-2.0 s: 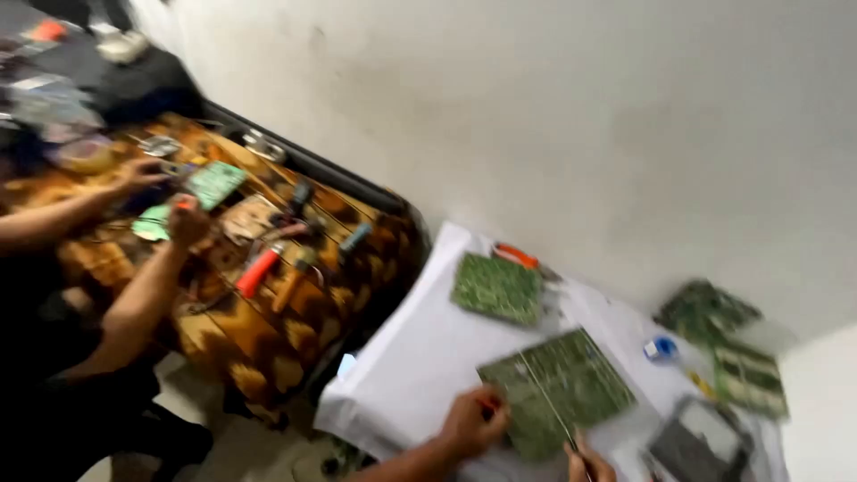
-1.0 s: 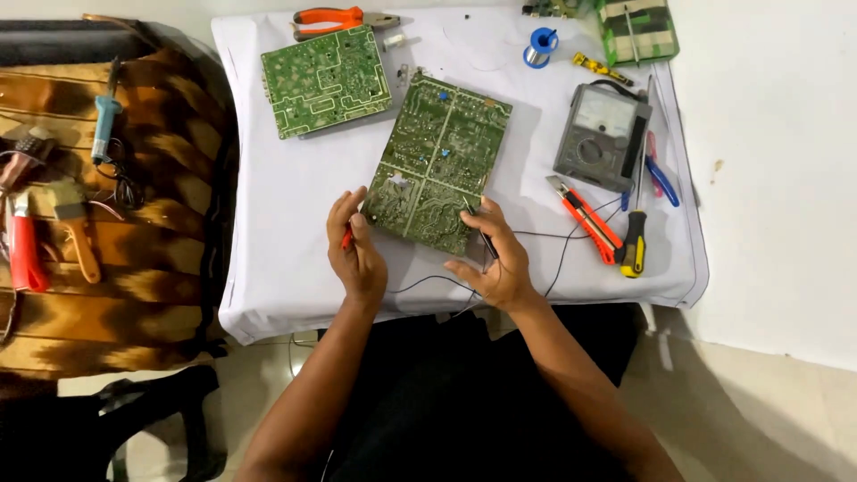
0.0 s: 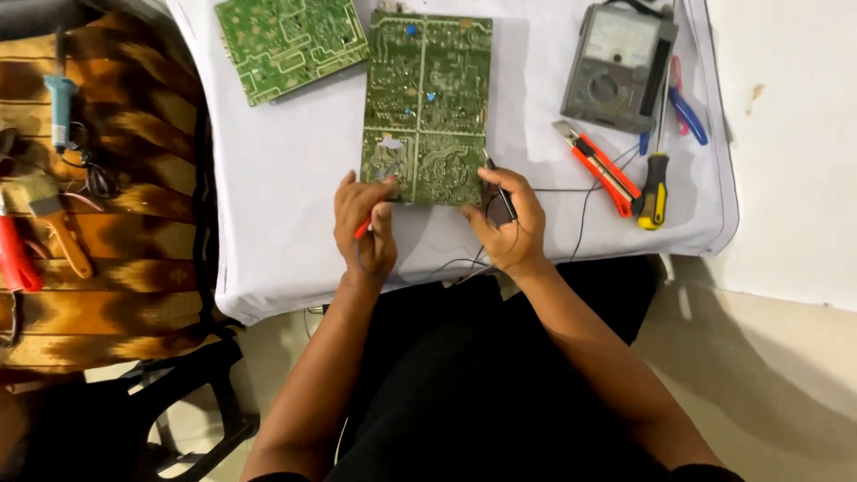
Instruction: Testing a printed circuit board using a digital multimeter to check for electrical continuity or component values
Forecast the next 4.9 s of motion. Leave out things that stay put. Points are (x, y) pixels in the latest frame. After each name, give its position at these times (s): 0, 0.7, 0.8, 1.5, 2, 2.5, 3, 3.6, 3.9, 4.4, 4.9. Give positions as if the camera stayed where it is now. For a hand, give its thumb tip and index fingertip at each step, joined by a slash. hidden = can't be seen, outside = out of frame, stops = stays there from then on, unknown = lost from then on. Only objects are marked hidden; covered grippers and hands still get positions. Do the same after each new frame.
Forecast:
large dark green circuit board: (427, 110) (431, 110) (432, 110) (436, 110) (436, 109) (436, 109) (436, 111) (444, 118) (443, 122) (431, 116) (434, 120)
red multimeter probe: (366, 225) (377, 226) (378, 228) (400, 231) (397, 225) (384, 212) (373, 214) (372, 210) (370, 212) (359, 206) (368, 203)
black multimeter probe: (503, 194) (509, 190) (509, 189) (506, 200) (521, 196) (523, 189) (527, 186) (528, 189) (526, 189) stops
left hand: (385, 213)/(393, 183) (402, 203)/(401, 193) (403, 205)/(405, 196) (430, 213)/(429, 203) (425, 207)/(422, 192) (404, 197)/(400, 172) (386, 199)/(388, 169) (381, 199)/(391, 176) (376, 199)/(387, 180) (363, 189)/(376, 176) (371, 187)/(381, 177)
right hand: (459, 205)/(483, 173) (470, 202)/(492, 172) (472, 202)/(491, 172) (482, 202)/(490, 179) (496, 192)/(505, 175) (494, 190)/(512, 169) (499, 189)/(516, 165) (502, 194)/(514, 169) (503, 195)/(513, 170) (494, 192)/(505, 171) (497, 192)/(504, 173)

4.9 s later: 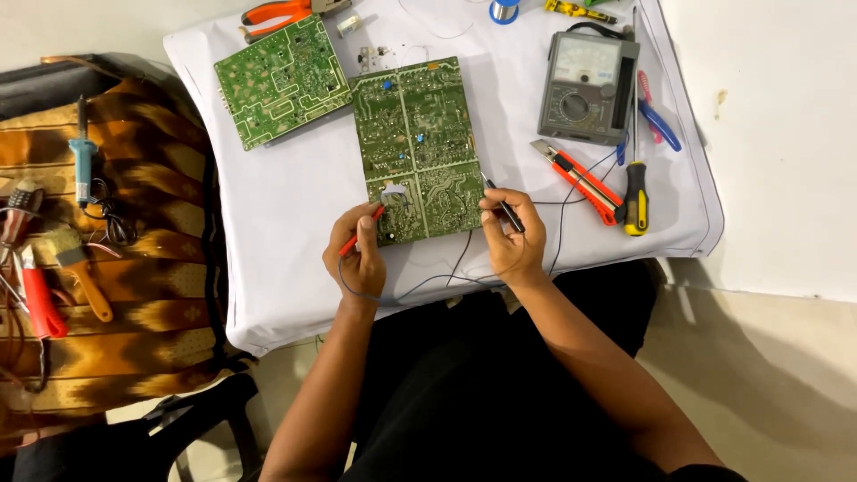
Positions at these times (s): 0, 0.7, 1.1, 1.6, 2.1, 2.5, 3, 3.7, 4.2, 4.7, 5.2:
red multimeter probe: (362, 232) (376, 238) (397, 244) stops
black multimeter probe: (505, 208) (503, 239) (479, 242) (476, 244) (472, 246) (471, 245) stops
left hand: (362, 217)/(372, 207) (387, 242)/(385, 217) (419, 234)/(412, 225) (418, 234)/(418, 230) (414, 234)/(416, 233) (413, 233)/(416, 232) (413, 234)/(415, 231) (413, 232)/(414, 230) (412, 233)/(414, 228) (412, 239)/(414, 235) (415, 240)/(417, 235)
right hand: (484, 212)/(488, 193) (490, 230)/(487, 205) (464, 237)/(457, 224) (458, 240)/(454, 232) (454, 244)/(451, 239) (454, 241)/(451, 239) (454, 240)/(451, 237) stops

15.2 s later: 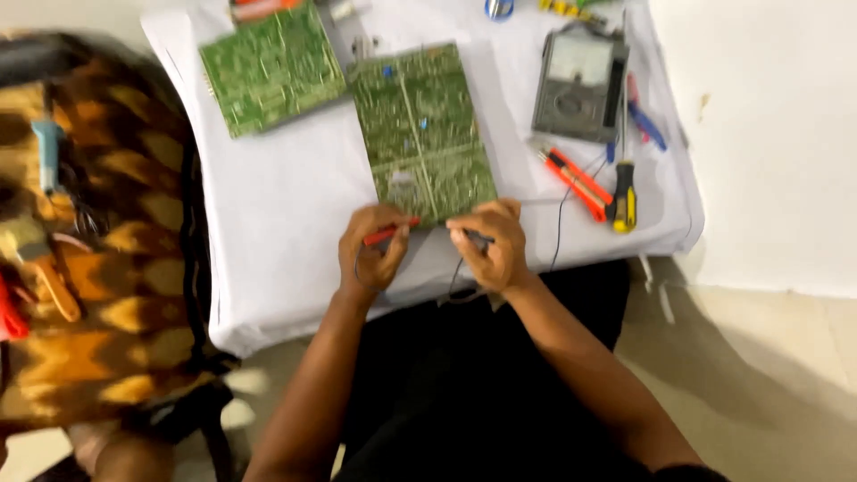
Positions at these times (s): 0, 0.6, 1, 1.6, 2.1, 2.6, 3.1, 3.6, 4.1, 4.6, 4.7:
red multimeter probe: (390, 232) (371, 229) stops
black multimeter probe: (469, 233) (472, 233) (473, 230) (466, 232) (453, 232) stops
left hand: (405, 225)/(406, 220) (386, 218)/(382, 219) (379, 217)/(372, 218) stops

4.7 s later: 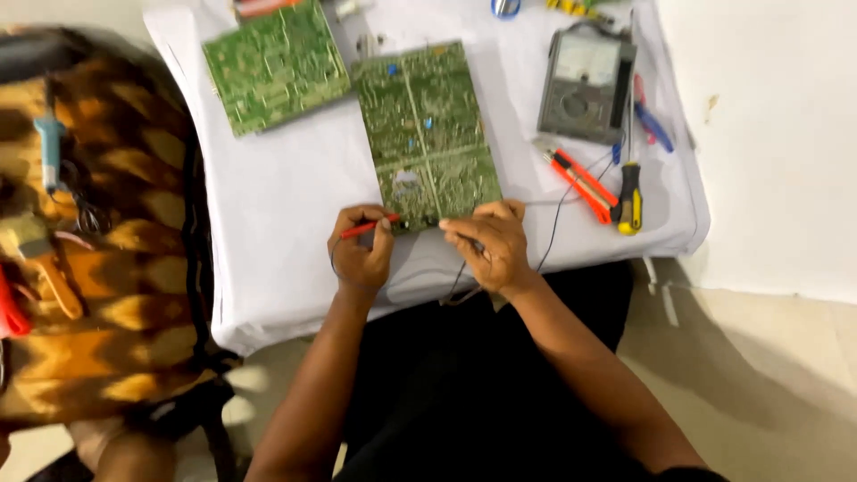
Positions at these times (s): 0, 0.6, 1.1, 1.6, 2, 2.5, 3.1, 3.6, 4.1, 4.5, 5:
red multimeter probe: (370, 226) (375, 228) (376, 226) (376, 227) (373, 228) (371, 233) (364, 241) (353, 240) (351, 238) (378, 237) (381, 235)
left hand: (384, 217)/(379, 218) (390, 217)/(383, 219) (391, 216)/(382, 218) (392, 218)/(384, 217) (387, 219)/(381, 220) (383, 224)/(375, 225) (380, 231)/(368, 236) (367, 229)/(357, 233) (366, 227)/(356, 233) (396, 225)/(387, 232) (397, 223)/(388, 232)

